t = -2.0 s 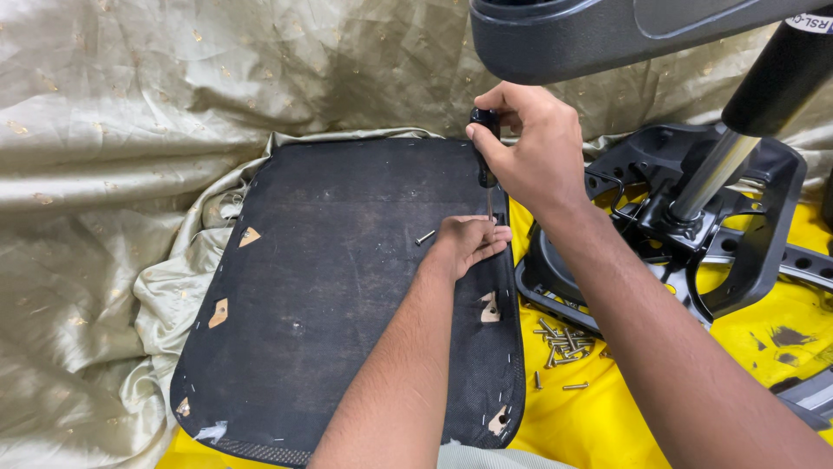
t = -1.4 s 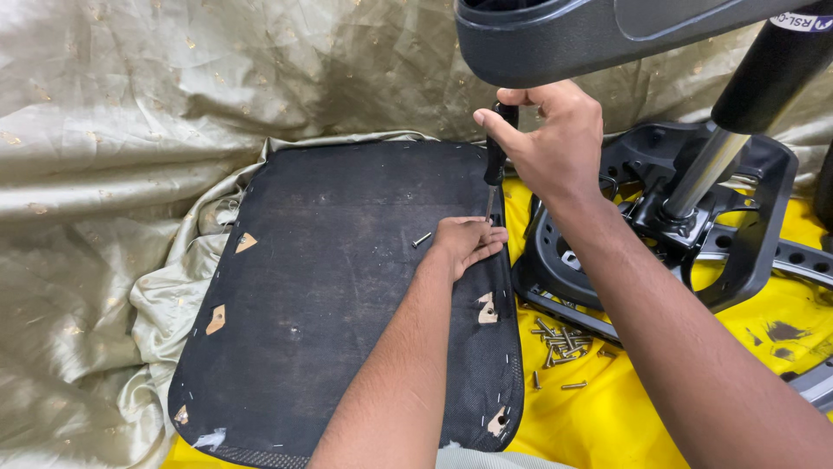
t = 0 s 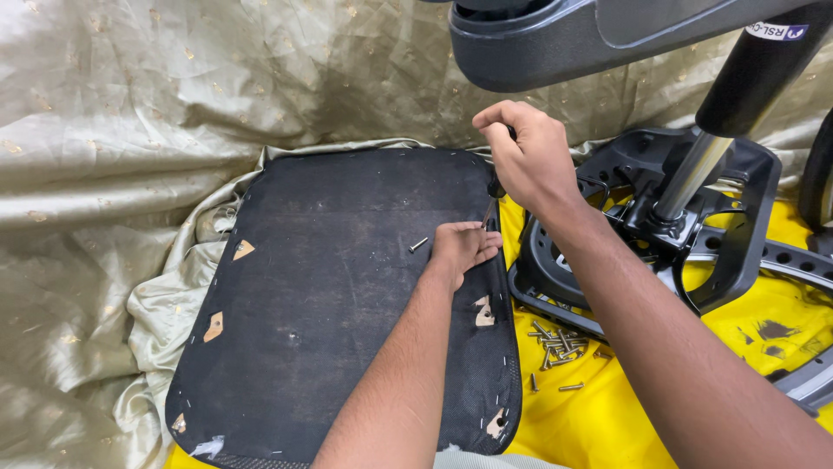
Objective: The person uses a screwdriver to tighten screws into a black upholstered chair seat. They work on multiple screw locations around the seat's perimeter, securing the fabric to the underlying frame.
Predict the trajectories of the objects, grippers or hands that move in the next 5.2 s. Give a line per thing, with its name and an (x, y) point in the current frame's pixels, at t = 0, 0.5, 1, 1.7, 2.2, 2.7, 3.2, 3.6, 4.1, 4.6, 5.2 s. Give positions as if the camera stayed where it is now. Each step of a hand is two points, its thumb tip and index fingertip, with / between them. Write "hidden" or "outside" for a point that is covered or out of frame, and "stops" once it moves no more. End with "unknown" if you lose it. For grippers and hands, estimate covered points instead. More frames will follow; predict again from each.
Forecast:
black-handled screwdriver: (497, 180) (497, 177) (499, 176) (500, 172) (494, 173) (485, 173) stops
right hand: (495, 124)/(482, 119) (500, 128)/(495, 112) (483, 125)/(511, 131) (493, 149)/(505, 120) (483, 155)/(491, 117) (471, 153)/(473, 115) (475, 145)/(481, 111) (473, 141)/(493, 107) (475, 133)/(496, 116) (476, 137)/(493, 115) (461, 148)/(480, 128)

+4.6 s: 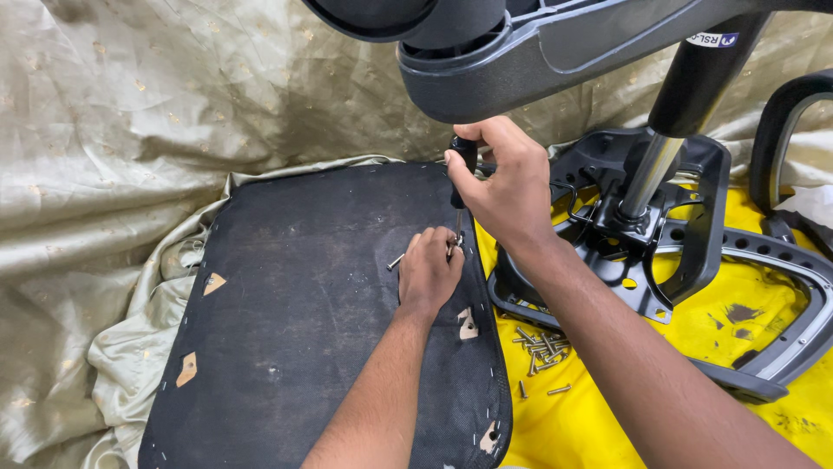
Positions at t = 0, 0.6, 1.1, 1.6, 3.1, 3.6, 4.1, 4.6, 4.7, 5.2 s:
black-handled screwdriver: (461, 186) (457, 183) (451, 184) (463, 179) (445, 191) (447, 187) (454, 187) (448, 188) stops
right hand: (447, 154)/(461, 131) (432, 166)/(450, 145) (434, 172)/(439, 147) (454, 163)/(449, 131) (434, 187)/(427, 151) (436, 157)/(426, 119) (437, 165)/(437, 124) (432, 168)/(435, 137) (426, 165)/(423, 130) (431, 157)/(427, 125)

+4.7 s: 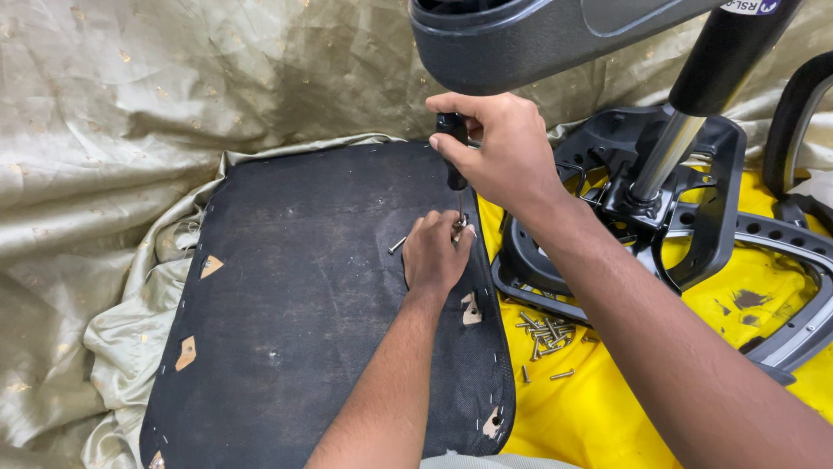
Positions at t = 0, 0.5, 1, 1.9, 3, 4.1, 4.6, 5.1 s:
black-handled screwdriver: (456, 167) (459, 165) (466, 161) (476, 177) (465, 166) (456, 164) (462, 166) (468, 157)
left hand: (467, 231)/(456, 223) (467, 226)/(456, 229) (468, 226)/(455, 228) (468, 216)/(451, 222) (468, 222)/(456, 224) (473, 214)/(456, 221) (471, 216)/(454, 225) (468, 221)/(456, 212)
right hand: (437, 142)/(435, 104) (444, 133)/(440, 98) (454, 123)/(461, 98) (452, 132)/(451, 120) (446, 152)/(444, 102) (425, 158)/(418, 109) (437, 156)/(423, 123) (456, 142)/(448, 95)

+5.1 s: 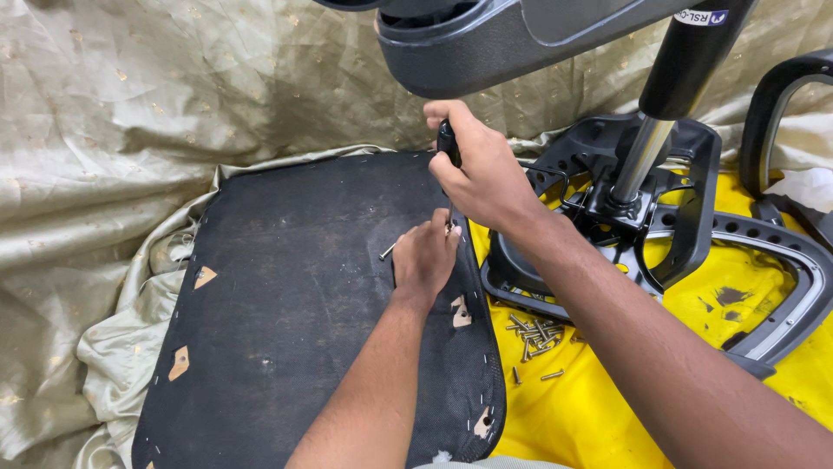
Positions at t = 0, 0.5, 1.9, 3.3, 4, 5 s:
black-handled screwdriver: (450, 167) (450, 178) (462, 168) (465, 169) (467, 168) (459, 172)
left hand: (457, 229)/(445, 220) (454, 233)/(442, 231) (455, 226)/(441, 236) (452, 232)/(441, 241) (453, 233)/(441, 241) (457, 233)/(443, 224)
right hand: (439, 153)/(430, 109) (422, 148)/(426, 135) (462, 137)/(471, 107) (465, 136)/(477, 112) (467, 135)/(480, 109) (459, 141)/(457, 116)

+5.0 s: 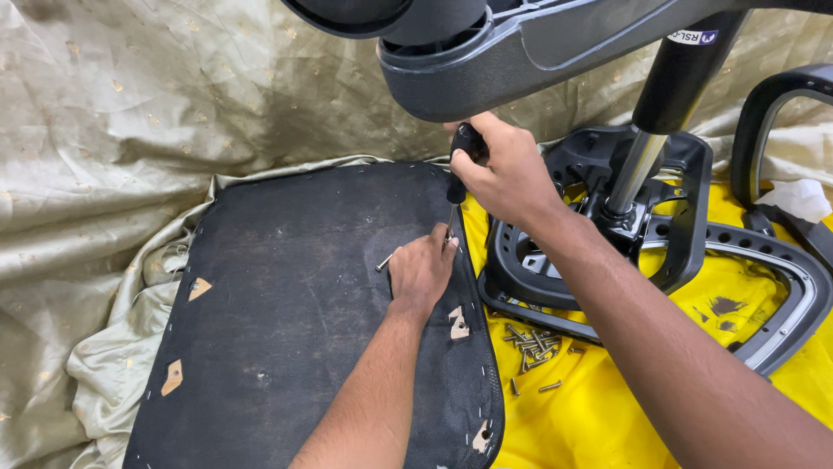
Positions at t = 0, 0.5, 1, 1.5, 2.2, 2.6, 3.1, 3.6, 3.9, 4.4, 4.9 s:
right hand: (457, 153)/(455, 128) (438, 161)/(436, 118) (440, 157)/(431, 116) (442, 159)/(430, 116) (442, 164)/(443, 127) (444, 162)/(450, 125) (432, 166)/(429, 128) (425, 159)/(422, 117) (413, 172)/(414, 136) (426, 162)/(423, 119) (431, 152)/(429, 109)

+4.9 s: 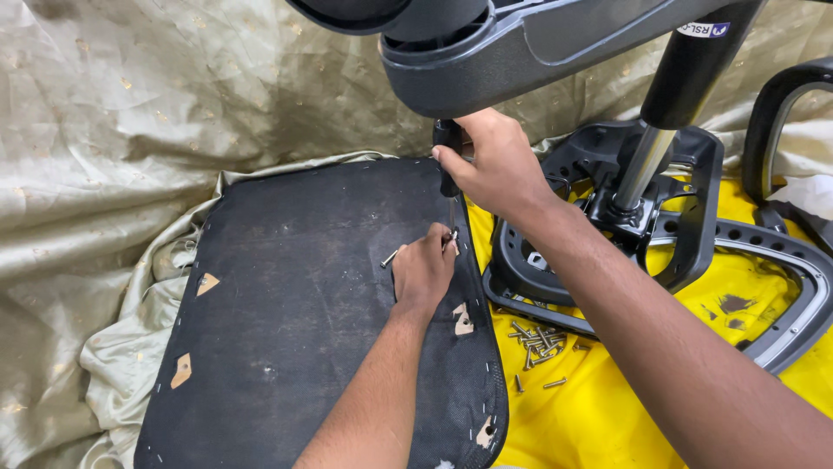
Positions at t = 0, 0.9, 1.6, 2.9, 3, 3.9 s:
right hand: (432, 151)/(430, 107) (427, 142)/(424, 100) (459, 150)/(459, 124) (422, 164)/(454, 153) (427, 151)/(439, 128) (413, 156)/(421, 128)

